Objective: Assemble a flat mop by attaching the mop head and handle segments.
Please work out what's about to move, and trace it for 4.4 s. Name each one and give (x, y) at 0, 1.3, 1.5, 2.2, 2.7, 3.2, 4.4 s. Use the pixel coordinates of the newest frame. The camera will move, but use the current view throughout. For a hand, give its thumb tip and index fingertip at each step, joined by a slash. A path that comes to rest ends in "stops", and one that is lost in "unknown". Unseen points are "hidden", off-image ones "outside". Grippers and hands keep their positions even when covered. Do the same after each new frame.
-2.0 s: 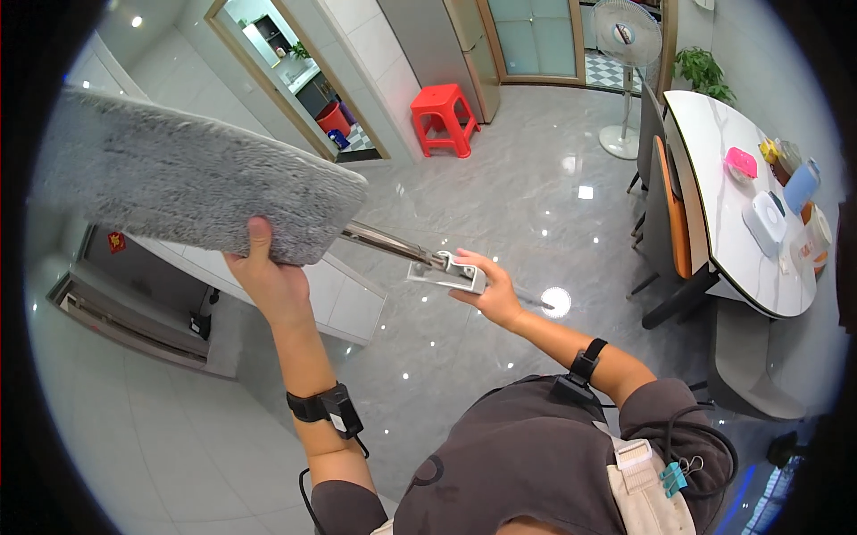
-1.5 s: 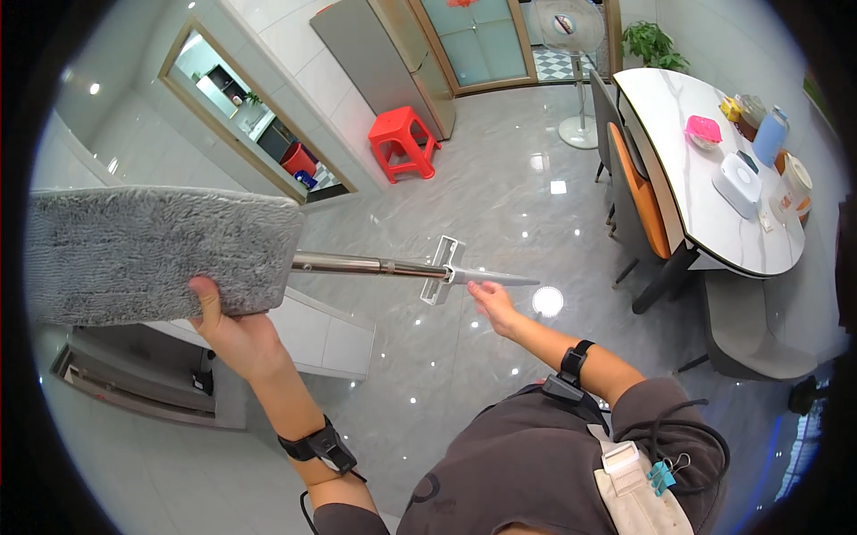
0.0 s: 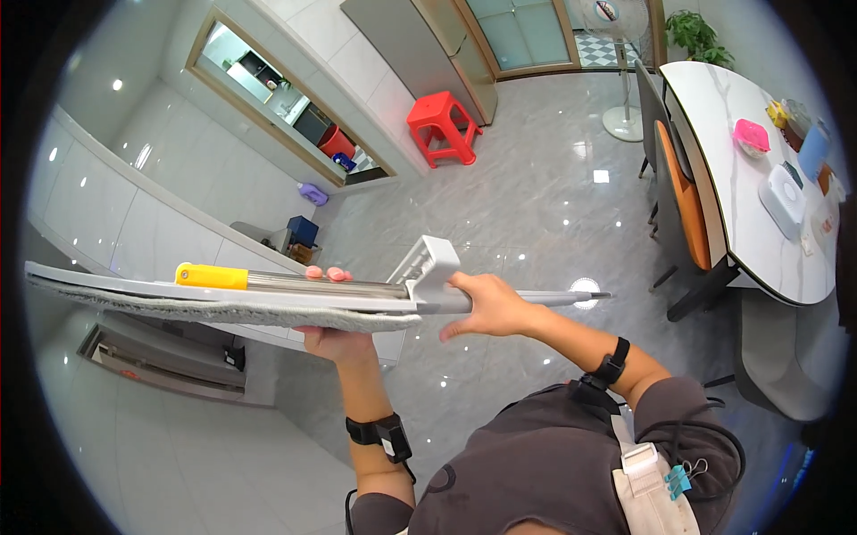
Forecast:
flat mop with grey pad and metal handle: (295, 294) (363, 278) (355, 307) (322, 314) (310, 295) (291, 308) (296, 245)
left hand: (282, 331)/(305, 274) (247, 334)/(257, 294) (212, 324)/(218, 309) (279, 293)/(269, 299) (265, 320)/(265, 307) (270, 339)/(266, 309) (384, 344)/(365, 293)
right hand: (443, 321)/(446, 283) (492, 313)/(492, 293) (487, 323)/(475, 289) (453, 321)/(435, 292) (430, 345)/(423, 288) (406, 314)/(386, 283) (436, 347)/(397, 274)

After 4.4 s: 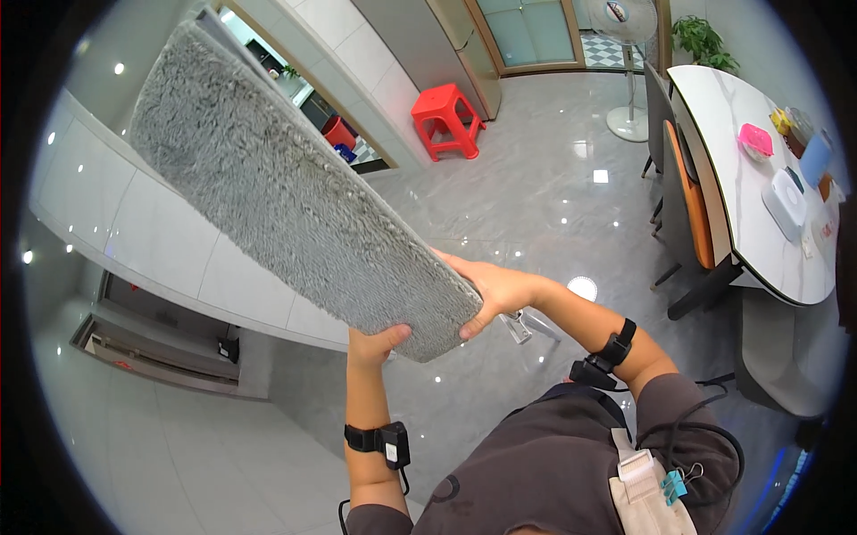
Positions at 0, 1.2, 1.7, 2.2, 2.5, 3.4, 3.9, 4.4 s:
flat mop with grey pad and metal handle: (315, 221) (298, 266) (306, 286) (309, 277) (321, 281) (319, 247) (327, 253) (325, 231)
left hand: (406, 330)/(385, 275) (371, 330)/(309, 285) (361, 367)/(337, 316) (320, 373)/(291, 303) (278, 375)/(265, 264) (330, 343)/(345, 287) (328, 352)/(345, 274) (333, 324)/(350, 276)
right hand: (462, 333)/(422, 255) (415, 344)/(422, 279) (407, 329)/(417, 307) (406, 322)/(418, 302) (399, 322)/(412, 305) (408, 296)/(427, 294) (424, 298)/(436, 298) (412, 283)/(424, 281)

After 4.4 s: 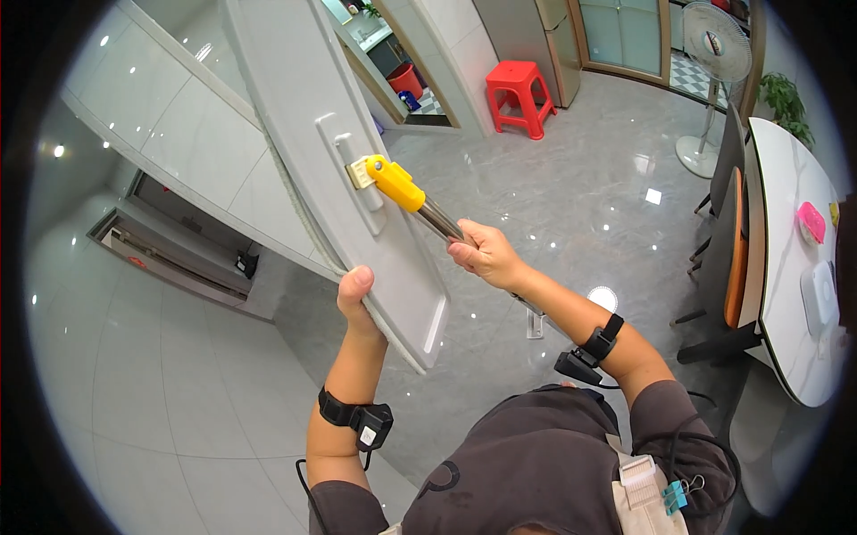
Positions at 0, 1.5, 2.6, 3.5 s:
flat mop with grey pad and metal handle: (375, 174) (428, 216) (471, 243) (520, 240)
left hand: (361, 271)/(390, 226) (442, 279)/(420, 245) (510, 319)/(470, 269) (537, 312)/(524, 289)
right hand: (449, 249)/(461, 250) (488, 280)/(504, 270) (451, 249)/(465, 233) (452, 365)/(443, 359)

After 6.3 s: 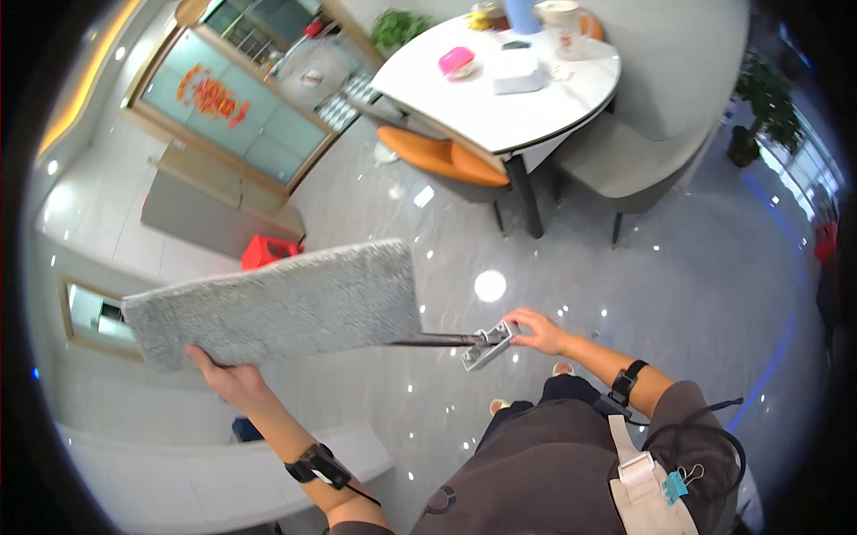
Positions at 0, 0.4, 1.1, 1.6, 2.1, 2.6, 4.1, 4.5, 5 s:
flat mop with grey pad and metal handle: (308, 308) (470, 231) (789, 166) hidden hidden hidden hidden hidden hidden
left hand: (186, 352)/(192, 326) (313, 220)/(329, 195) (751, 37)/(752, 34) unknown
right hand: (513, 343)/(506, 321) (594, 327)/(601, 302) (719, 319)/(724, 304) (789, 292)/(787, 283) unknown

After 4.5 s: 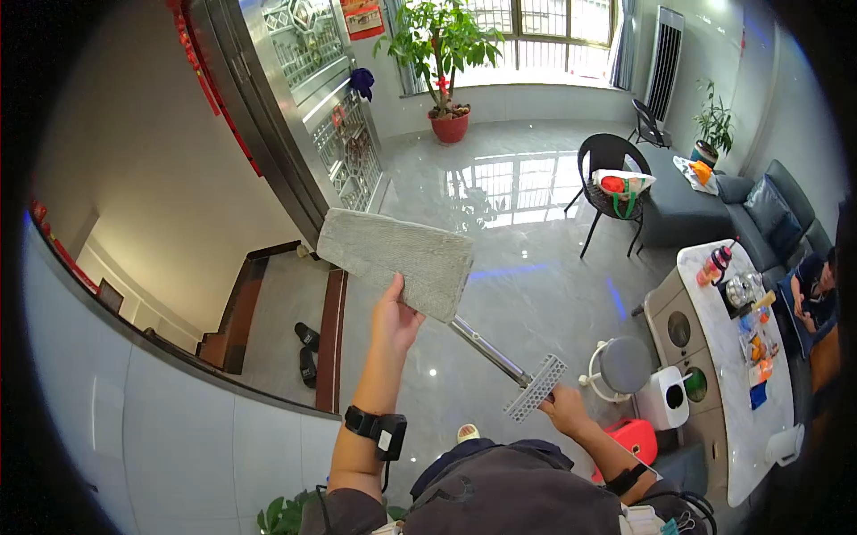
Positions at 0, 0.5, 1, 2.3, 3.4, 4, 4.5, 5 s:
flat mop with grey pad and metal handle: (408, 267) (382, 202) (369, 169) (426, 98) (414, 87) (404, 91) (383, 95) (394, 92)
left hand: (391, 274)/(402, 273) (348, 178)/(343, 177) (345, 134)/(311, 139) (421, 99)/(411, 96) (404, 86)/(412, 88) (402, 94)/(408, 94) unknown
right hand: (534, 403)/(545, 396) (512, 326)/(521, 319) (491, 257)/(499, 250) (458, 143)/(464, 149) (459, 141)/(463, 144) (447, 139)/(453, 138) (456, 143)/(460, 121) (442, 135)/(446, 113)

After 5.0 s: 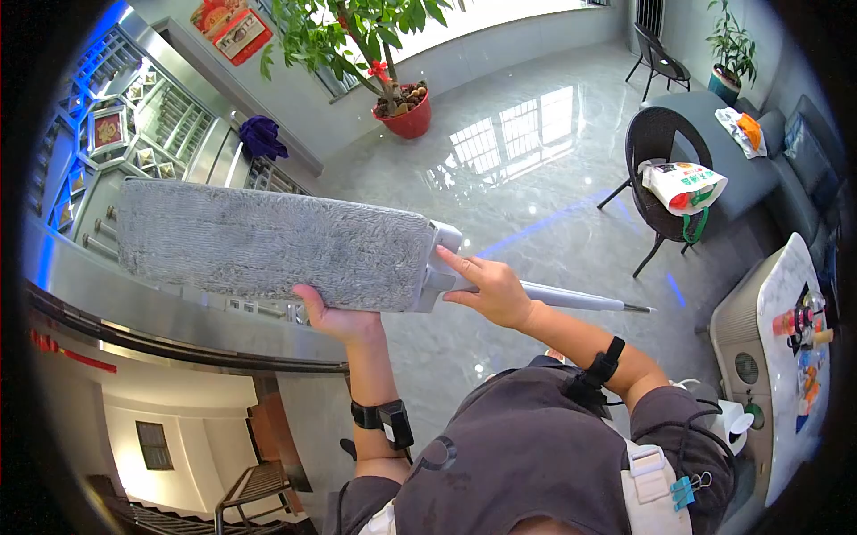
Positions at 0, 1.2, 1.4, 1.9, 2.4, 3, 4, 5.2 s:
flat mop with grey pad and metal handle: (308, 251) (325, 240) (313, 227) (281, 150) (328, 100) (315, 117) (223, 113) (158, 196)
left hand: (293, 289)/(309, 247) (299, 276)/(306, 231) (296, 267)/(302, 227) (280, 154)/(292, 142) (347, 98)/(340, 102) (310, 105)/(304, 115) (237, 103)/(232, 110) (172, 173)/(170, 177)
right hand: (451, 299)/(442, 248) (489, 257)/(462, 249) (470, 244)/(444, 239) (455, 199)/(446, 176) (450, 164)/(449, 159) (392, 127)/(392, 127) (280, 134)/(277, 135) (211, 189)/(209, 190)

